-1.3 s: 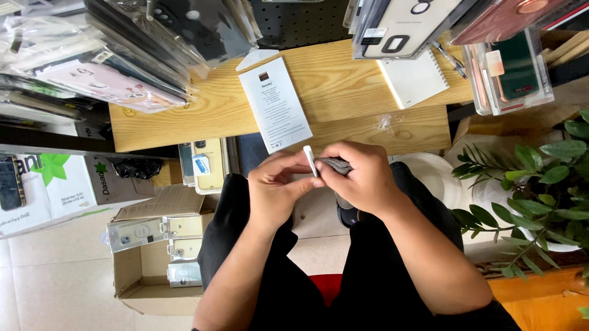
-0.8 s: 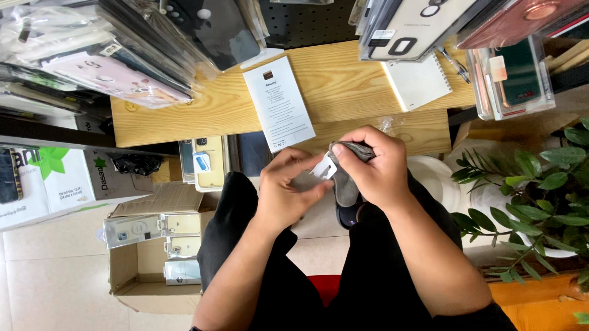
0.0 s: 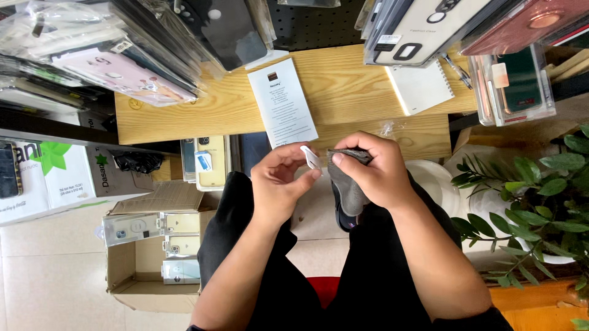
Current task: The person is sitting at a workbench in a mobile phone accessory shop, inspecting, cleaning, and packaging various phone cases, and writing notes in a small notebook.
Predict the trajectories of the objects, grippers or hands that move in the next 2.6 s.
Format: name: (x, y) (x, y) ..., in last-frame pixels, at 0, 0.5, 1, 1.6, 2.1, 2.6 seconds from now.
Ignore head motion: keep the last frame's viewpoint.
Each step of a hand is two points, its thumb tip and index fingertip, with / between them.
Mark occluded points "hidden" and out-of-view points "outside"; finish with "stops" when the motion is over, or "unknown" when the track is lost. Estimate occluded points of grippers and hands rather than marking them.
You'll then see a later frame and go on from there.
small white plastic piece: (311, 157) (323, 165) (328, 169) stops
left hand: (322, 173)/(306, 147) (332, 179)/(320, 151) (335, 182)/(325, 152) (335, 183)/(324, 151) (329, 182)/(319, 151) (333, 185)/(324, 152)

